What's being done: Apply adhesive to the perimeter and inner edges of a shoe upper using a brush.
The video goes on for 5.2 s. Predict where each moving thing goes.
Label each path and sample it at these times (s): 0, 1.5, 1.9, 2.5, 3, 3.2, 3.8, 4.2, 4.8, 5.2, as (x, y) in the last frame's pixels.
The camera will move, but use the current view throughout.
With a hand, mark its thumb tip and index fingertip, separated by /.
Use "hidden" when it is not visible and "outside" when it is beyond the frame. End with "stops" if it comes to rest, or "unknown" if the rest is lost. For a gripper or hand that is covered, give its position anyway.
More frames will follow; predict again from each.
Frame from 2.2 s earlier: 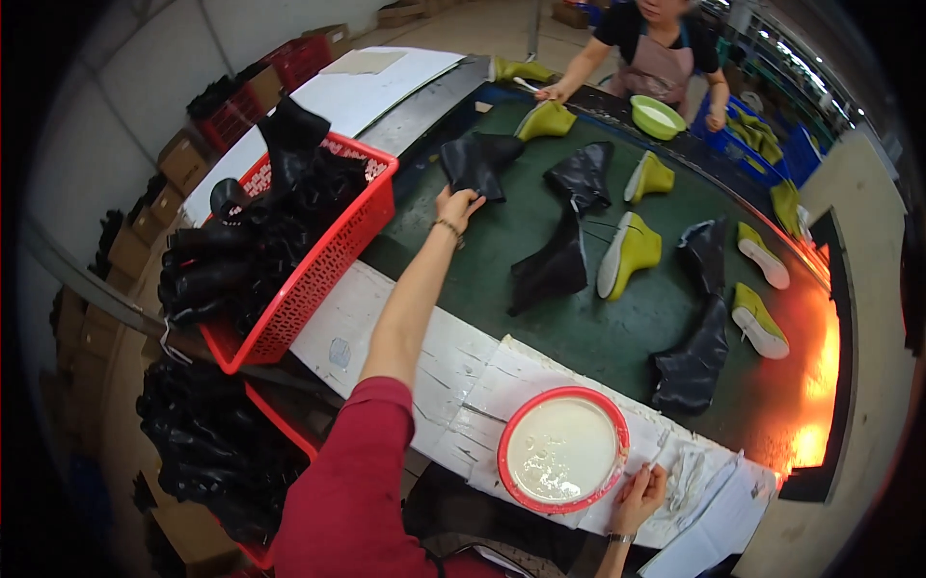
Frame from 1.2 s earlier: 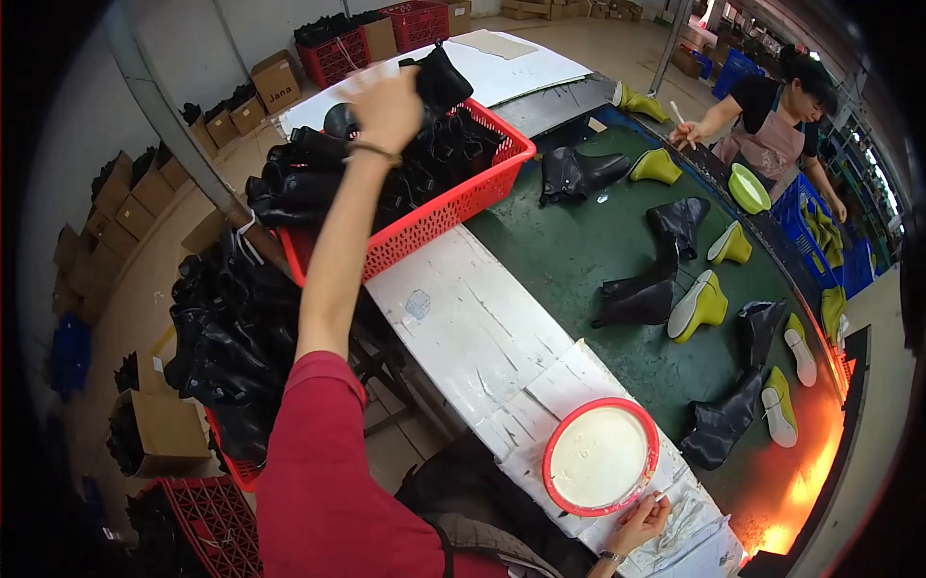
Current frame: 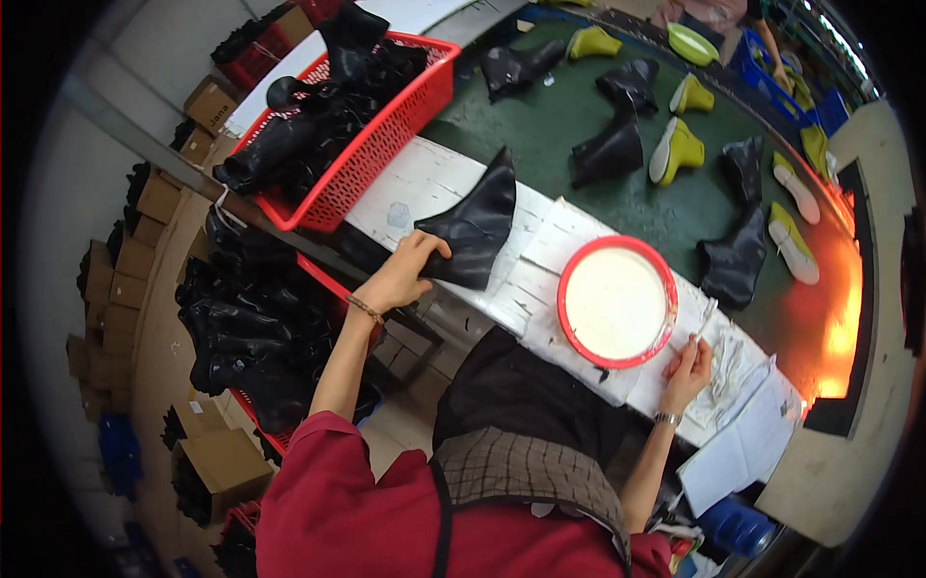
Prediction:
black leather boot upper: (472, 227) (540, 317) (542, 292) (502, 237) (505, 216) (556, 231) (600, 249) (609, 237) (612, 214) (610, 192)
white and purple glue brush: (702, 325) (648, 322) (633, 313) (663, 340) (668, 340) (657, 315) (657, 309) (656, 319) (636, 338) (622, 346)
left hand: (427, 283)/(446, 256) (555, 314)/(559, 290) (559, 277)/(562, 254) (491, 305)/(492, 206) (452, 277)/(486, 215) (475, 295)/(535, 234) (533, 296)/(558, 239) (554, 299)/(572, 233) (565, 272)/(570, 205) (580, 261)/(575, 194)
right hand: (692, 342)/(689, 336) (658, 328)/(667, 317) (642, 324)/(654, 315) (670, 350)/(674, 350) (675, 352)/(679, 348) (667, 331)/(674, 319) (665, 327)/(676, 315) (670, 332)/(677, 322) (650, 353)/(665, 337) (639, 364)/(649, 351)

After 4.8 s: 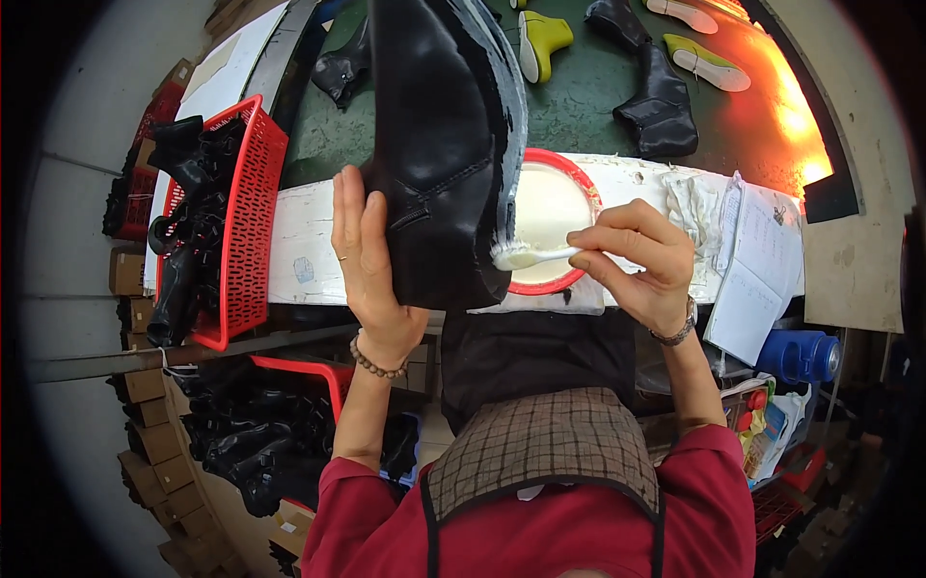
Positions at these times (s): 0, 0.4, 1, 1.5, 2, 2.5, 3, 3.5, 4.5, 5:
black leather boot upper: (443, 152) (424, 133) (411, 251) (435, 281) (443, 287) (450, 284) (469, 283) (494, 288) (355, 174) (324, 93)
white and purple glue brush: (547, 256) (537, 274) (604, 210) (575, 237) (560, 229) (606, 210) (582, 230) (588, 226) (644, 184) (648, 189)
left hand: (430, 240)/(368, 186) (436, 220)/(369, 170) (357, 300)/(362, 259) (339, 288)/(340, 243) (356, 308)/(371, 244) (375, 324)/(397, 268) (393, 331)/(424, 271) (406, 335)/(442, 275) (337, 223)/(335, 201) (344, 126)/(342, 125)
right hand: (576, 260)/(577, 237) (568, 280)/(569, 261) (618, 224)/(622, 215) (592, 237)/(592, 218) (583, 229)/(580, 212) (628, 219)/(630, 206) (600, 232)/(601, 213) (609, 226)/(611, 210) (645, 198)/(637, 203) (647, 206)/(640, 208)

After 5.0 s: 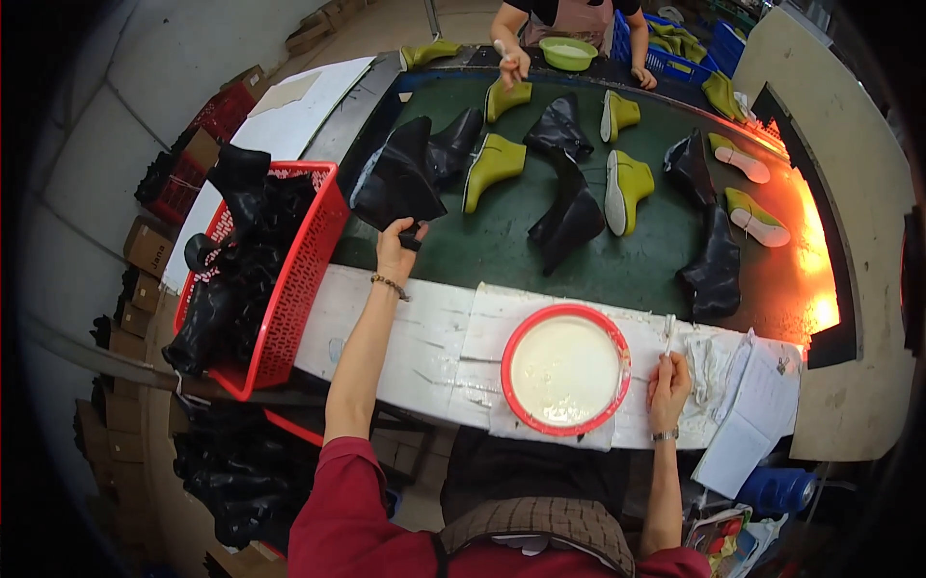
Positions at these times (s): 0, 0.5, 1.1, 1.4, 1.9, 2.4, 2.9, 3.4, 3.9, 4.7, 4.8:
black leather boot upper: (396, 179) (398, 161) (406, 221) stops
black leather boot upper: (203, 327) (203, 327) (203, 327) (203, 327) (202, 285) (429, 337) (419, 333) (460, 419) (462, 431) (484, 356) (470, 356)
white and purple glue brush: (670, 342) (670, 351) (673, 335) (676, 332) (678, 333) (629, 373) (618, 388) (621, 369) (600, 387) (582, 356) (524, 352)
left hand: (408, 219)/(406, 217) (409, 191)/(406, 187) (388, 241)/(376, 212) (217, 265)/(190, 261) (174, 279)/(158, 281) (422, 338)/(403, 312) (431, 337)/(406, 274) (446, 400)/(482, 388) (461, 406)/(501, 411) (486, 334)/(461, 265) (470, 311)/(440, 252)
right hand: (665, 358)/(659, 359) (660, 365)/(660, 363) (665, 353)/(664, 353) (666, 350)/(666, 348) (672, 354)/(665, 352) (644, 386)/(646, 381) (633, 405)/(636, 399) (642, 381)/(645, 373) (617, 401)/(624, 388) (517, 412)/(537, 353) (489, 413)/(510, 360)

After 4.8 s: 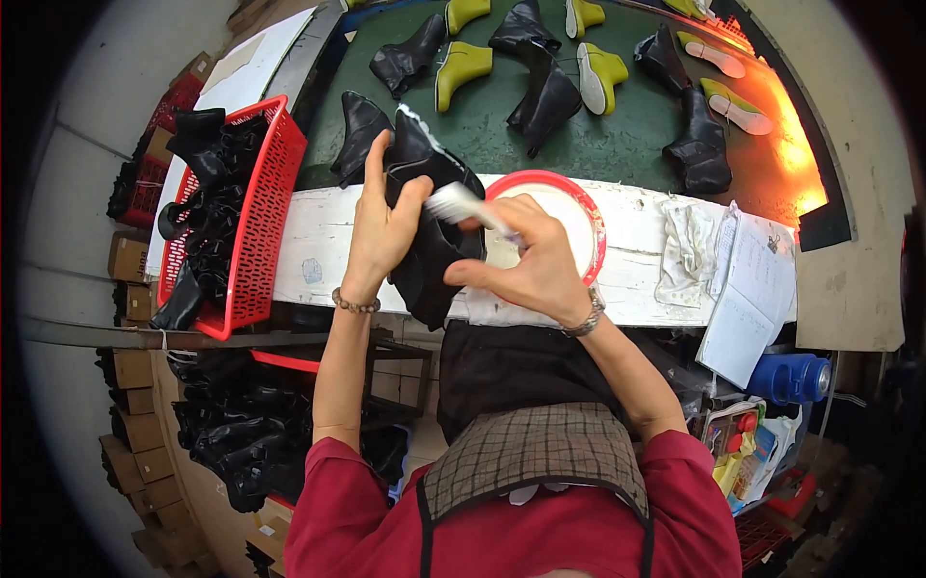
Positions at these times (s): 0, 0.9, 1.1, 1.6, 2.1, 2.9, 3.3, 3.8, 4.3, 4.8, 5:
black leather boot upper: (431, 231) (404, 202) (431, 200) (488, 276) (480, 286) (441, 214) (432, 218) (470, 212) (504, 240) (494, 236) (502, 243)
white and purple glue brush: (485, 217) (584, 201) (603, 249) hidden hidden (618, 259) (615, 237) (619, 251) (596, 197) (593, 198) (601, 175)
left hand: (422, 181)/(386, 135) (411, 271)/(377, 217) (422, 281)/(405, 227) (447, 360)/(458, 320) (448, 368)/(474, 335) (425, 289)/(415, 233) (418, 296)/(403, 233) (451, 282)/(431, 213) (479, 308)/(469, 239) (463, 309)/(449, 240) (471, 311)/(464, 239)
right hand: (451, 274)/(465, 216) (583, 227)/(596, 200) (616, 257)/(624, 245) (615, 220)/(590, 213) (586, 231)/(573, 198) (681, 247)/(699, 229) (633, 259)/(635, 248) (632, 263)/(629, 251) (616, 214)/(617, 199) (618, 215)/(619, 205) (620, 190)/(620, 175)

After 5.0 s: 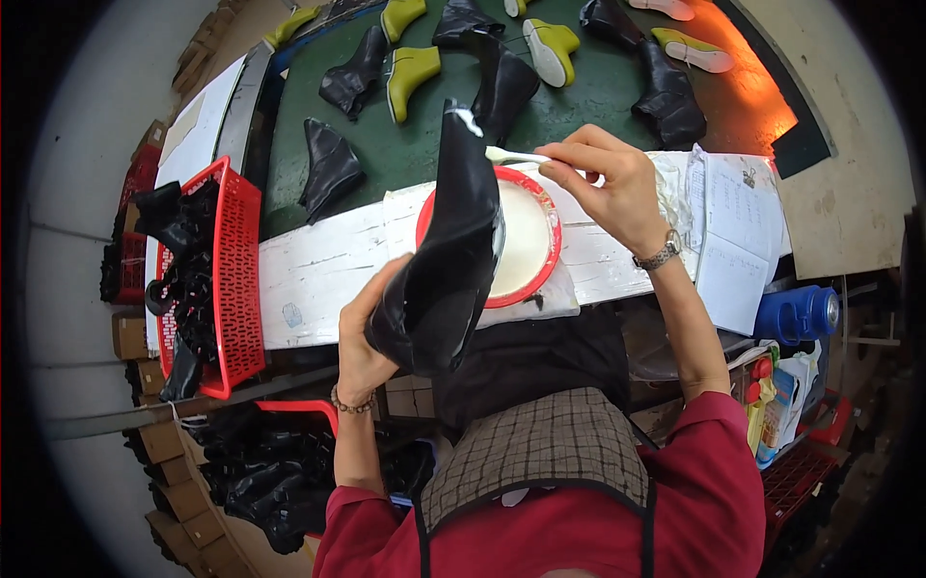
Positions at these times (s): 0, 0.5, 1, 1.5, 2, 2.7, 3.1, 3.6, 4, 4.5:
black leather boot upper: (446, 253) (413, 198) (332, 230) (400, 282) (402, 275) (418, 286) (427, 289) (434, 295) (439, 297) (466, 309)
white and purple glue brush: (530, 158) (514, 266) (551, 224) (558, 200) (538, 199) (595, 135) (639, 172) (553, 219) (545, 217) (488, 216)
left hand: (430, 327)/(404, 260) (409, 273)/(365, 220) (363, 306)/(351, 268) (348, 365)/(378, 321) (350, 368)/(380, 308) (390, 375)/(385, 320) (372, 366)/(394, 307) (355, 371)/(393, 314) (381, 369)/(401, 301) (402, 374)/(433, 312)
right hand: (551, 168)/(547, 152) (542, 270)/(532, 250) (570, 230)/(572, 222) (574, 212)/(572, 196) (550, 208)/(541, 189) (561, 182)/(594, 134) (640, 180)/(653, 172) (563, 227)/(554, 205) (565, 216)/(560, 200) (511, 217)/(504, 201)

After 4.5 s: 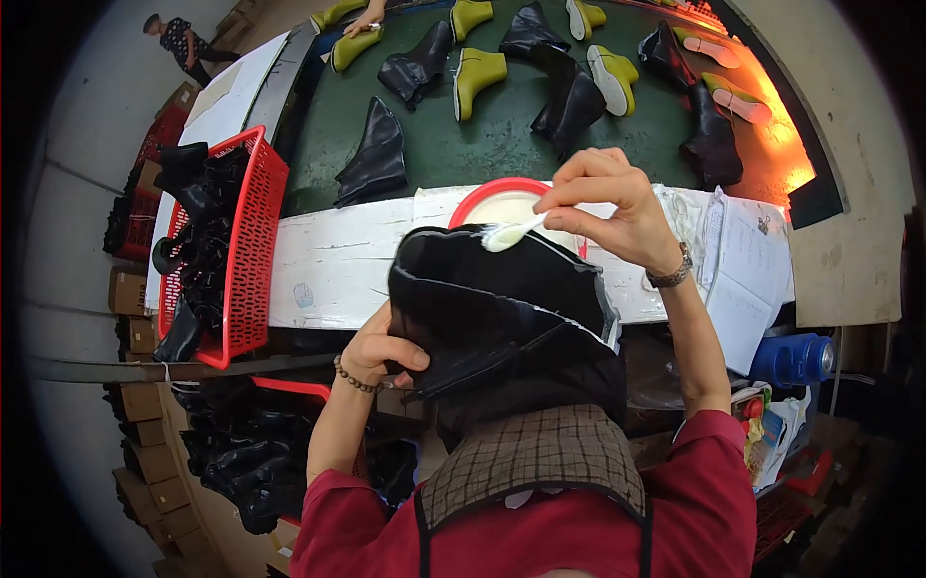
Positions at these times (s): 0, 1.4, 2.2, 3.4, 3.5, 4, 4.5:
black leather boot upper: (492, 311) (510, 316) (447, 301) (467, 320) (456, 313) (404, 273) (323, 206)
white and purple glue brush: (528, 224) (464, 224) (562, 224) (541, 246) (545, 243) (595, 230) (604, 246)
left hand: (420, 365)/(457, 309) (446, 366)/(484, 325) (382, 371)/(409, 301) (384, 382)/(421, 317) unknown
right hand: (552, 228)/(548, 212) (485, 219)/(488, 204) (570, 231)/(571, 210) (569, 233)/(565, 214) (565, 243)/(562, 225) (604, 239)/(602, 228) (627, 222)/(630, 200)

